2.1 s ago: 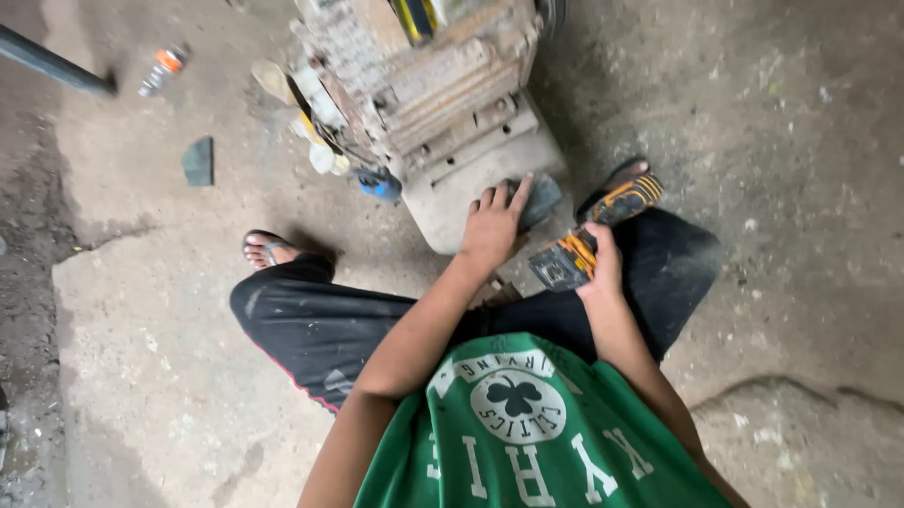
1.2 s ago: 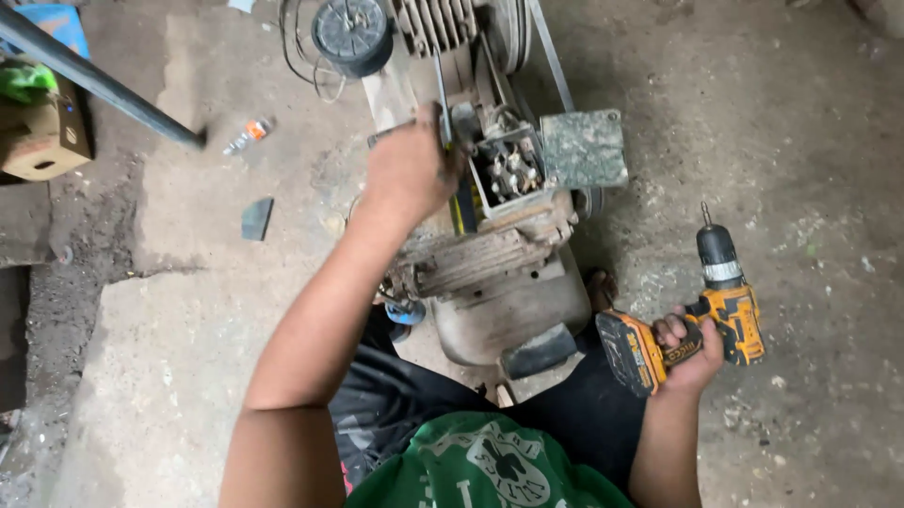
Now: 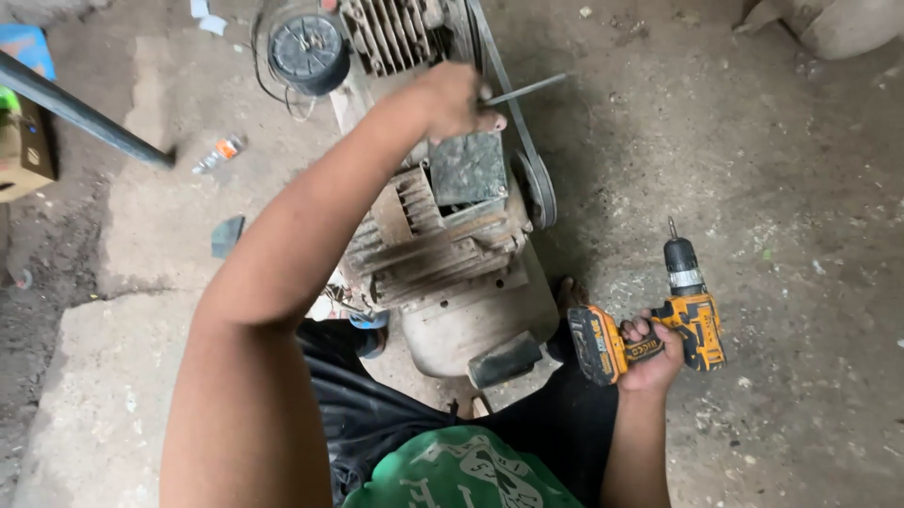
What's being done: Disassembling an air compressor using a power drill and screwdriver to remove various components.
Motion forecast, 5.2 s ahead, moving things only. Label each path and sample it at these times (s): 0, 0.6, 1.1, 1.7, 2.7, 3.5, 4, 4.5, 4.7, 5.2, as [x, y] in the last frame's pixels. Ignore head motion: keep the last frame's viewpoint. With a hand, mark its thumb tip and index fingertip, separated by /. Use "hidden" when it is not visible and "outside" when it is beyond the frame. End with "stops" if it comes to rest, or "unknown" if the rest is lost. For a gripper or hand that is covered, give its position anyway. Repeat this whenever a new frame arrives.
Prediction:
orange and black cordless drill: [671, 322] [668, 327] [664, 334] [662, 328] [620, 152] [599, 153] [597, 161] [599, 172] [602, 178] [597, 168]
yellow and black screwdriver: [501, 97] [489, 123] [511, 296] [500, 307] hidden hidden hidden hidden hidden hidden
square green terminal box lid: [468, 167] [470, 185] stops
left hand: [503, 126]/[488, 104] [491, 152]/[480, 156] [491, 320]/[500, 305] [479, 327]/[485, 306] [421, 114]/[435, 105] [469, 151]/[459, 159] [469, 153]/[452, 157] [467, 152]/[456, 160] [468, 152]/[456, 160] [469, 150]/[451, 153]
right hand: [657, 326]/[648, 317] [652, 328]/[644, 319] [651, 337]/[638, 319] [645, 333]/[635, 313] [604, 153]/[598, 176] [576, 158]/[589, 200] [582, 160]/[591, 212] [585, 174]/[588, 218] [590, 178]/[589, 227] [584, 168]/[585, 210]

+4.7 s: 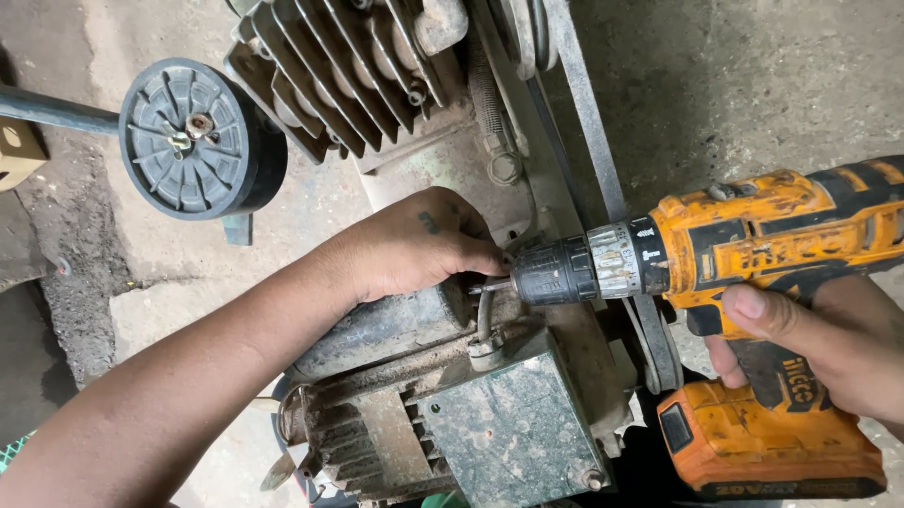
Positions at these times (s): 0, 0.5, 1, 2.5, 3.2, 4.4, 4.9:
orange and black cordless drill: [756, 282] [752, 278] [753, 269] [753, 255] [752, 374] outside outside
left hand: [505, 267]/[484, 282] [506, 267]/[474, 282] [500, 264]/[455, 271] [619, 310]/[599, 241] outside unknown
right hand: [732, 283]/[714, 365] [726, 280]/[713, 347] [671, 275]/[722, 363] [683, 286]/[723, 300] [656, 288]/[774, 345] outside outside

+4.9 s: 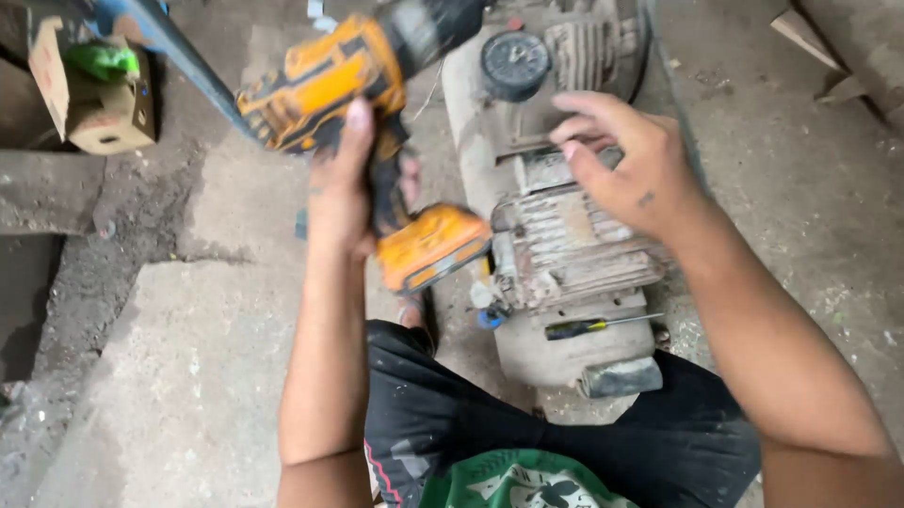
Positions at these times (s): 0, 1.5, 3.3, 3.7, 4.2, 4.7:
orange and black cordless drill: [360, 127] [371, 168] hidden [359, 177] [428, 271] [447, 230]
left hand: [368, 105]/[397, 131] [405, 214]/[431, 215] unknown
right hand: [567, 150]/[558, 99] [569, 190]/[533, 154] [535, 126]/[550, 161] [537, 136]/[570, 171] [537, 134]/[571, 156] [545, 147]/[561, 162]

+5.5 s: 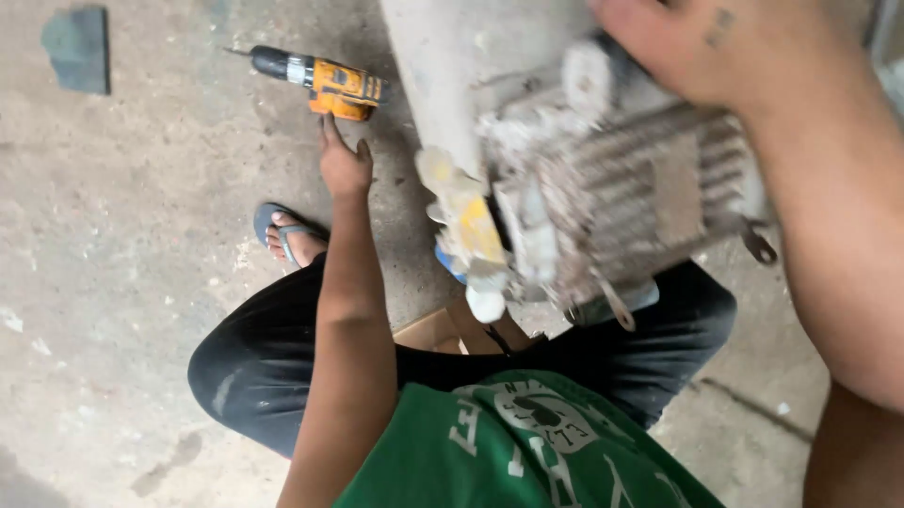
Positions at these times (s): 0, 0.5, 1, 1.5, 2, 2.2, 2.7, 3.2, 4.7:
yellow and black screwdriver: hidden [595, 252] [576, 270] [359, 123] [365, 101] [359, 106] [349, 130] [365, 141] [360, 141]
left hand: [362, 138]/[325, 111] [552, 289]/[563, 273] [533, 299]/[544, 267] [317, 220]/[302, 180] [322, 156]/[318, 94] [311, 150]/[308, 84] [310, 172]/[298, 113] [326, 180]/[315, 132] [330, 181]/[313, 132]

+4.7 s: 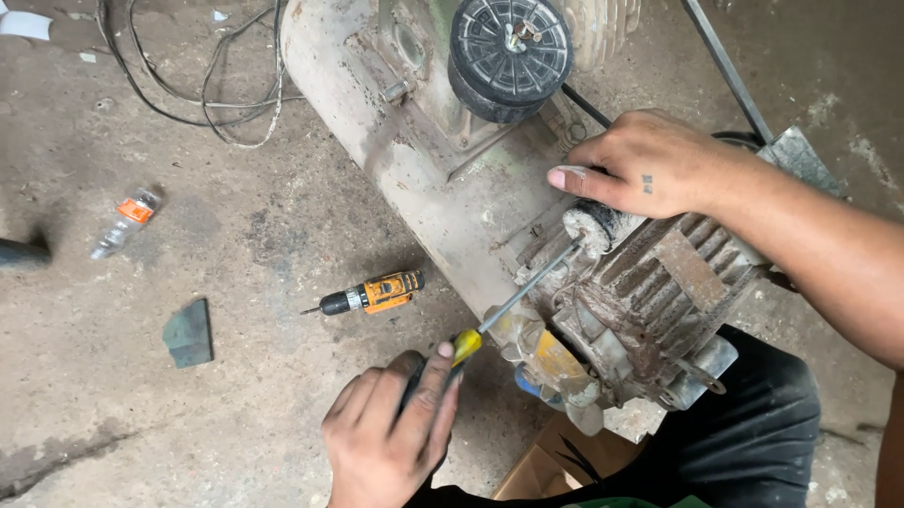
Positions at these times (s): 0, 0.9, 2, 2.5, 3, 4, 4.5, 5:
orange and black cordless drill: [377, 294] [377, 294] [377, 294] [377, 294] [377, 294] [377, 294] [377, 294] [399, 275]
yellow and black screwdriver: [475, 339] [474, 330] [488, 334] [508, 367] [626, 490] [594, 48] [634, 60] [760, 24]
left hand: [461, 374]/[447, 346] [463, 360]/[445, 336] [481, 371]/[460, 336] [483, 385]/[485, 415] outside [405, 424]/[412, 423] outside [407, 271]/[394, 245]
right hand: [558, 185]/[603, 195] [606, 162]/[645, 184] [608, 163]/[651, 185] [609, 155]/[671, 183] outside/[583, 489] [604, 109]/[629, 117] [618, 105]/[628, 105] [722, 42]/[711, 72]

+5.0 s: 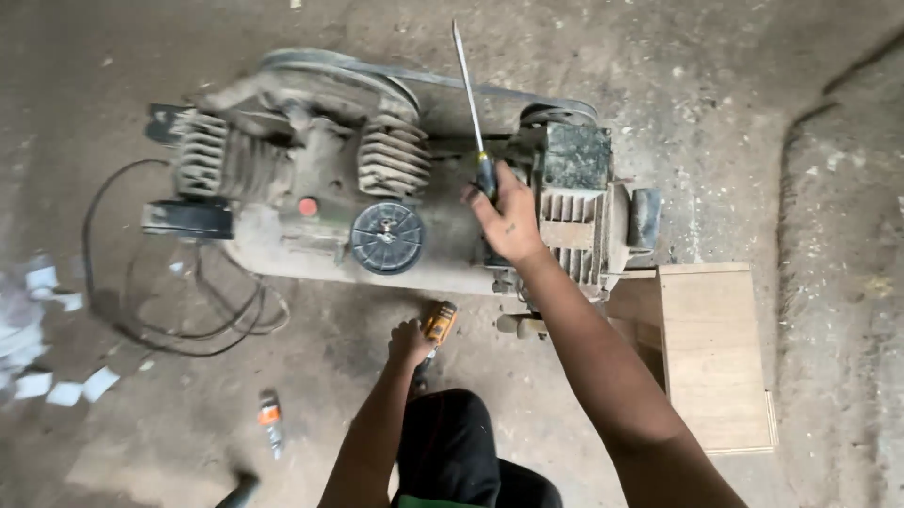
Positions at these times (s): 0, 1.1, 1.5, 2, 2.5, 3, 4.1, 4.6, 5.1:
orange and black cordless drill: [436, 327] [373, 297] hidden hidden hidden [361, 316] hidden hidden hidden
yellow and black screwdriver: [480, 155] [518, 298] [509, 343] [504, 345] [506, 340] [517, 349] hidden [514, 367] [512, 371]
left hand: [439, 336]/[418, 326] [377, 325]/[367, 300] [455, 246]/[462, 201] [512, 210]/[505, 173] [512, 204]/[505, 166] [511, 202]/[507, 168] stops
right hand: [472, 184]/[481, 191] [506, 336]/[523, 307] [496, 379]/[518, 358] [488, 376]/[508, 362] [494, 373]/[511, 358] [506, 387]/[522, 371] unknown

